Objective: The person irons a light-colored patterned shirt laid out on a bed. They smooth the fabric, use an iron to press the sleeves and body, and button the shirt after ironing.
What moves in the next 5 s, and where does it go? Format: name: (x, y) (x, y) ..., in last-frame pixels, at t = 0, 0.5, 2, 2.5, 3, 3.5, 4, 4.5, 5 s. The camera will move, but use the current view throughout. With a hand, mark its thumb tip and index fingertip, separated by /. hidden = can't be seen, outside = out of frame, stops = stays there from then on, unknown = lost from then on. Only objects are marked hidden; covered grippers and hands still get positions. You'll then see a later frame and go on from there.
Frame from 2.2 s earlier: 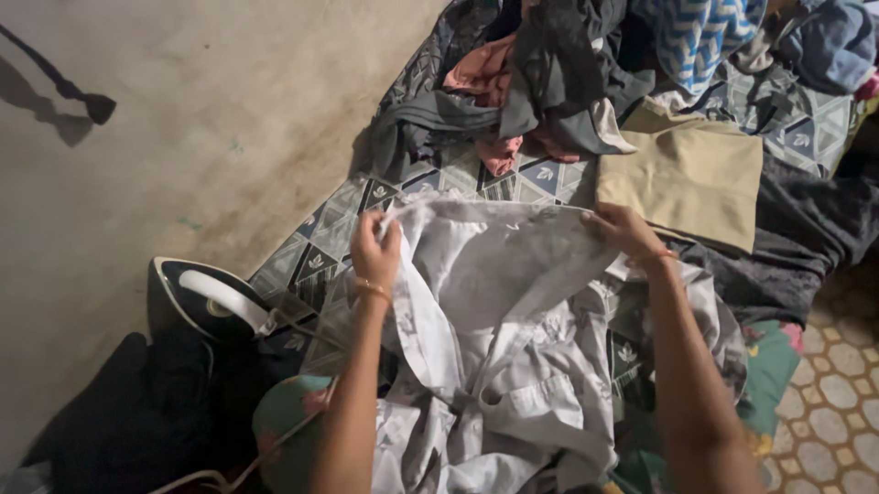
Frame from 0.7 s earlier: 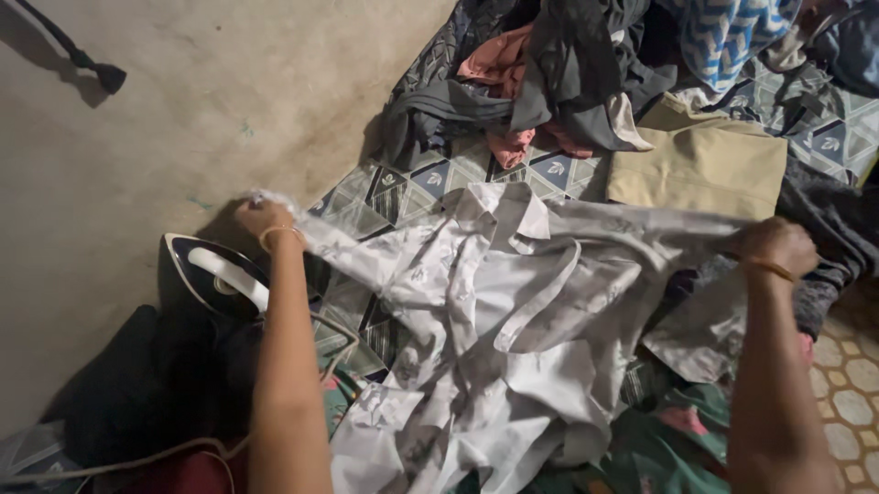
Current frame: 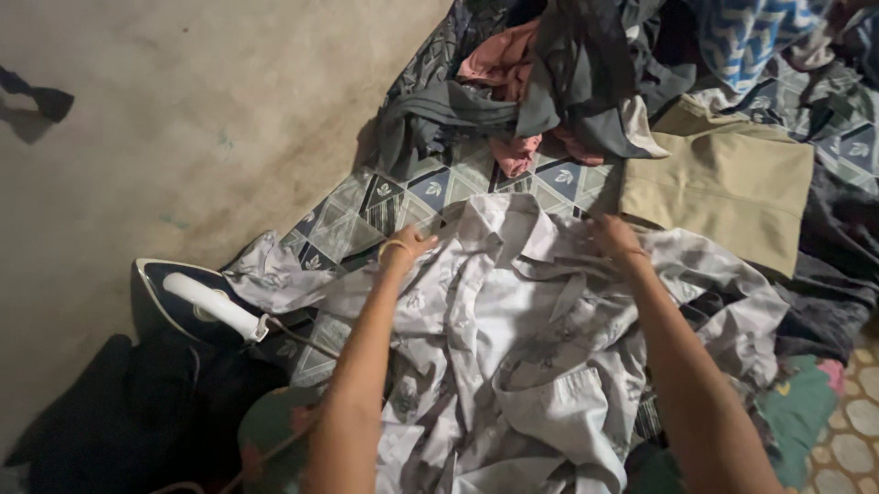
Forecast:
light grey patterned shirt: (501, 357) (501, 346) (495, 322) (502, 308) (499, 322) stops
left hand: (436, 241)/(420, 241) (423, 205)/(413, 199) (470, 283)/(467, 279) (485, 214)/(488, 211) (500, 205)/(495, 204) (496, 209)/(497, 205) (497, 208)/(499, 205) (502, 209)/(496, 206) (497, 206)/(496, 195)
right hand: (590, 223)/(590, 219) (596, 231)/(595, 223) (503, 340)/(509, 326) (528, 223)/(523, 213) (514, 217)/(515, 211) (504, 219)/(508, 213) (509, 212)/(514, 207) (511, 210)/(511, 202) (507, 211)/(509, 201)

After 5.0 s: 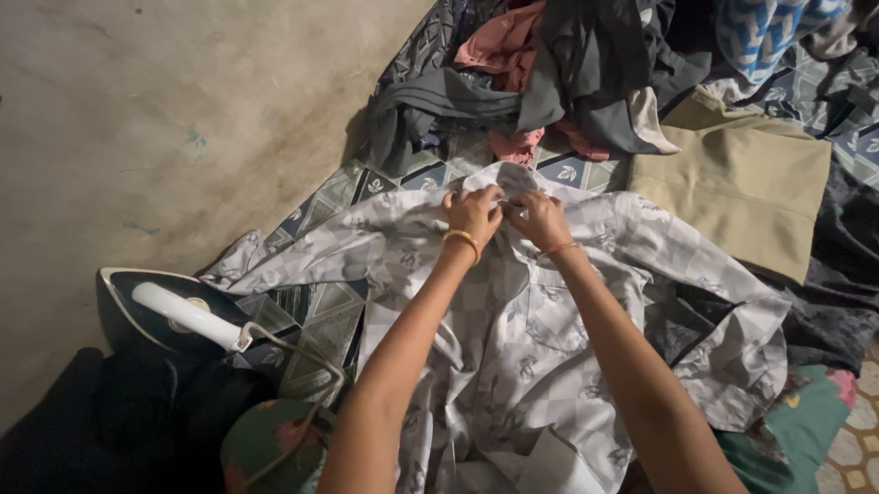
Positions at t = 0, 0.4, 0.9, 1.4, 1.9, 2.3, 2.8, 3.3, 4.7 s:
light grey patterned shirt: (501, 332) (503, 331) (500, 331) (500, 328) (505, 297) (495, 303) stops
left hand: (499, 207)/(497, 195) (499, 209)/(502, 202) (497, 225)/(499, 209) (427, 192)/(412, 177) (419, 148)/(417, 132) (461, 423)/(473, 397) (467, 393)/(473, 385) (478, 387)/(472, 380) (489, 349)/(486, 335)
right hand: (509, 213)/(511, 202) (511, 212)/(514, 207) (511, 212)/(512, 214) (602, 192)/(608, 177) (604, 169)/(621, 149) (535, 437)/(518, 421) (514, 439)/(501, 413) (524, 457)/(540, 450) (471, 415)/(468, 396)

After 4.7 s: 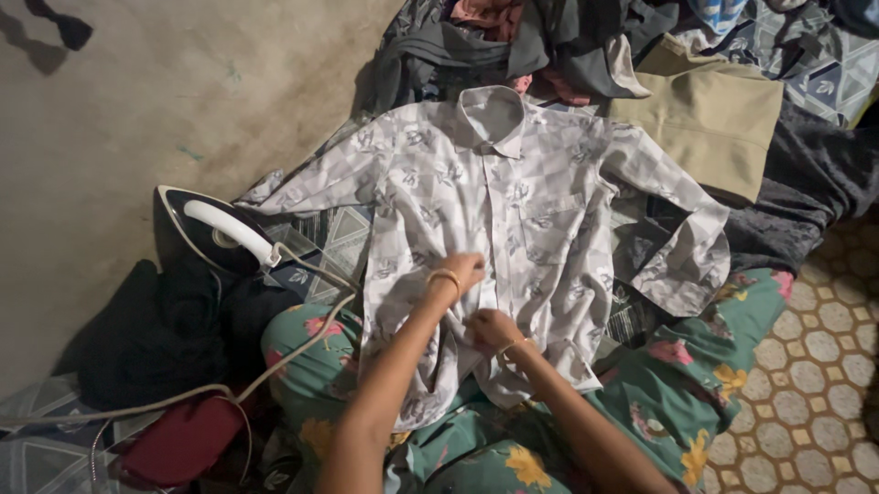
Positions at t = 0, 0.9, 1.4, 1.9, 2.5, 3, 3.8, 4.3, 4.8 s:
light grey patterned shirt: (492, 240) (495, 255) (499, 229) (495, 207) (483, 203) (486, 205) (486, 206) (492, 209) (492, 219)
left hand: (484, 274)/(481, 263) (403, 143)/(400, 135) (396, 93)/(388, 90) (411, 121)/(398, 84) (462, 321)/(465, 305) (469, 368)/(472, 352) (525, 335)/(525, 321) (515, 349)/(525, 335) (477, 337)/(477, 334)
right hand: (470, 335)/(466, 320) (563, 187)/(576, 176) (609, 96)/(617, 91) (552, 131)/(568, 96) (561, 343)/(561, 335) (535, 361)/(537, 351) (555, 341)/(565, 316) (676, 343)/(676, 336) (636, 358)/(629, 342)

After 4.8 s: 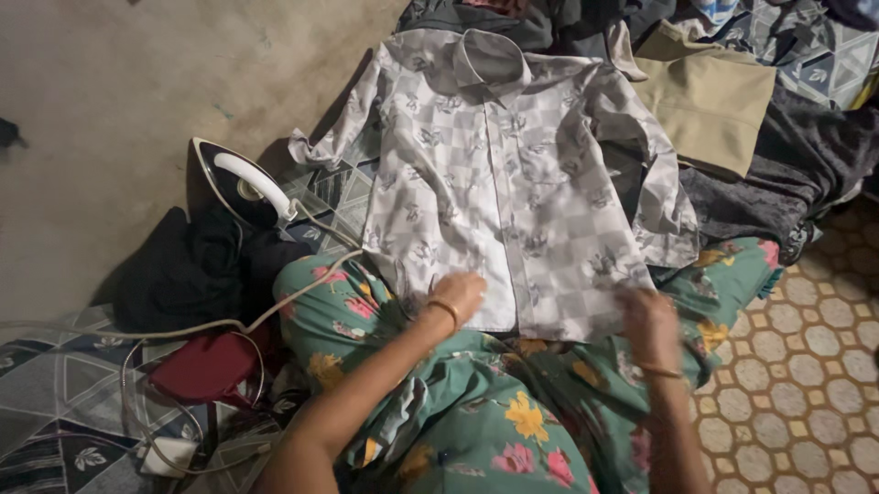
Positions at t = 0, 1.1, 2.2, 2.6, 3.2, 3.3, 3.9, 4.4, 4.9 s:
black iron with white handle: (243, 185) (243, 185) (232, 177) (234, 132) (528, 234) (517, 243) (518, 270) (500, 146) (511, 245)
left hand: (477, 297)/(478, 295) (427, 274)/(429, 273) (275, 174)/(251, 169) (285, 159)/(263, 152) (533, 210)/(547, 226) (526, 225)/(543, 235) (437, 201)/(418, 175) (434, 200)/(415, 175) (430, 205)/(415, 180)
right hand: (624, 313)/(618, 298) (516, 333)/(517, 321) (509, 329)/(510, 321) (557, 285)/(555, 275) (528, 243)/(545, 222) (524, 258)/(543, 233) (521, 275)/(525, 247) (497, 141)/(503, 117) (514, 252)/(519, 222)

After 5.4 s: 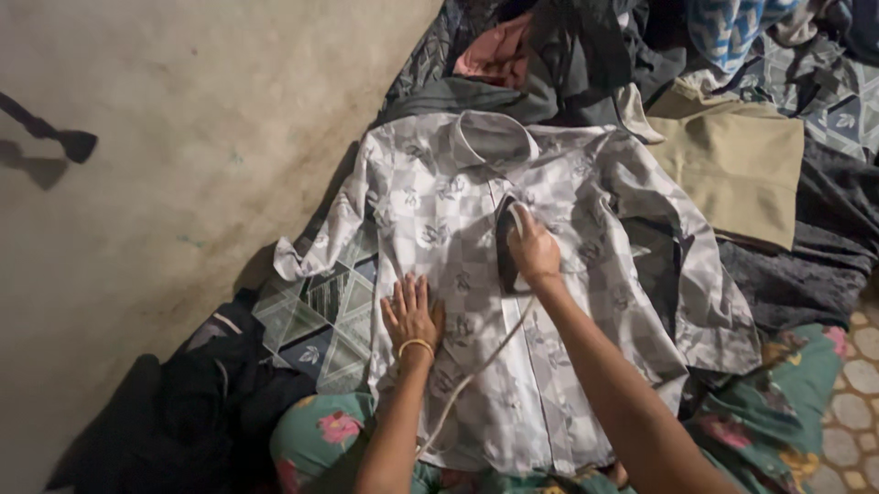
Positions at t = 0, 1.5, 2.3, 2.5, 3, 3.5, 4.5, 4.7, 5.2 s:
black iron with white handle: (516, 244) (542, 251) (540, 252) (538, 244) (537, 247) (527, 228) (530, 401) (450, 323) (278, 342)
left hand: (441, 300)/(421, 274) (443, 290)/(428, 270) (445, 290)/(429, 269) (444, 289)/(430, 268) (445, 291)/(429, 269) (444, 290)/(427, 269) (522, 351)/(511, 346) (469, 326)/(457, 323) (330, 307)/(295, 310)
right hand: (513, 229)/(518, 205) (523, 235)/(528, 210) (527, 240)/(529, 214) (523, 229)/(527, 205) (521, 235)/(526, 209) (516, 211)/(524, 185) (521, 386)/(542, 348) (499, 403)/(519, 363) (541, 408)/(545, 376)

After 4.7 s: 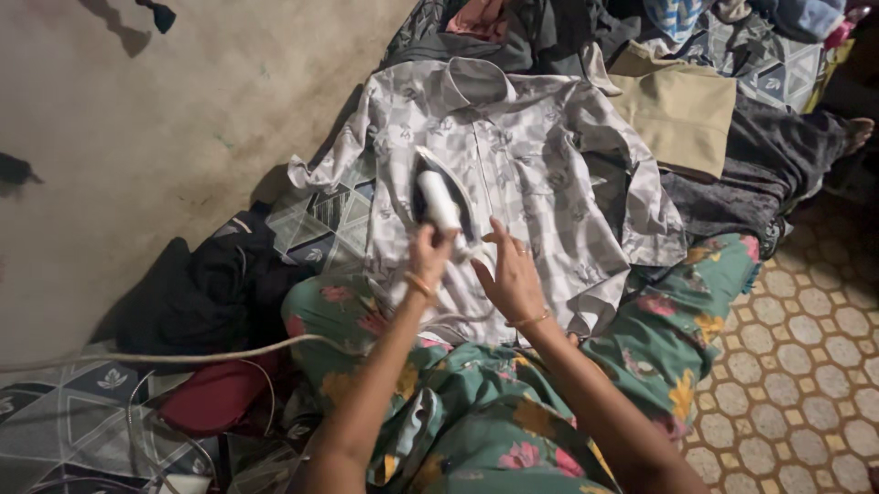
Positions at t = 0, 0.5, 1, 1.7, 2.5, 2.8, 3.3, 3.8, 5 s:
light grey patterned shirt: (486, 200) (486, 200) (486, 200) (490, 193) (495, 240) (496, 251) (497, 252) (495, 257) (492, 258)
black iron with white handle: (442, 200) (295, 231) (300, 234) (273, 231) stops
left hand: (456, 231)/(446, 234) (336, 221)/(306, 221) (360, 239)/(326, 236) (457, 280)/(454, 279) (492, 248)/(484, 250) (475, 216)/(478, 217) (486, 219)/(484, 217) (486, 220)/(485, 219) (485, 224)/(481, 228)
right hand: (478, 263)/(496, 221) (513, 295)/(517, 268) (528, 321)/(530, 293) (540, 308)/(541, 286) (518, 285)/(522, 269) (491, 218)/(499, 221) (509, 219)/(512, 215) (504, 225)/(505, 232) (491, 226)/(494, 223)

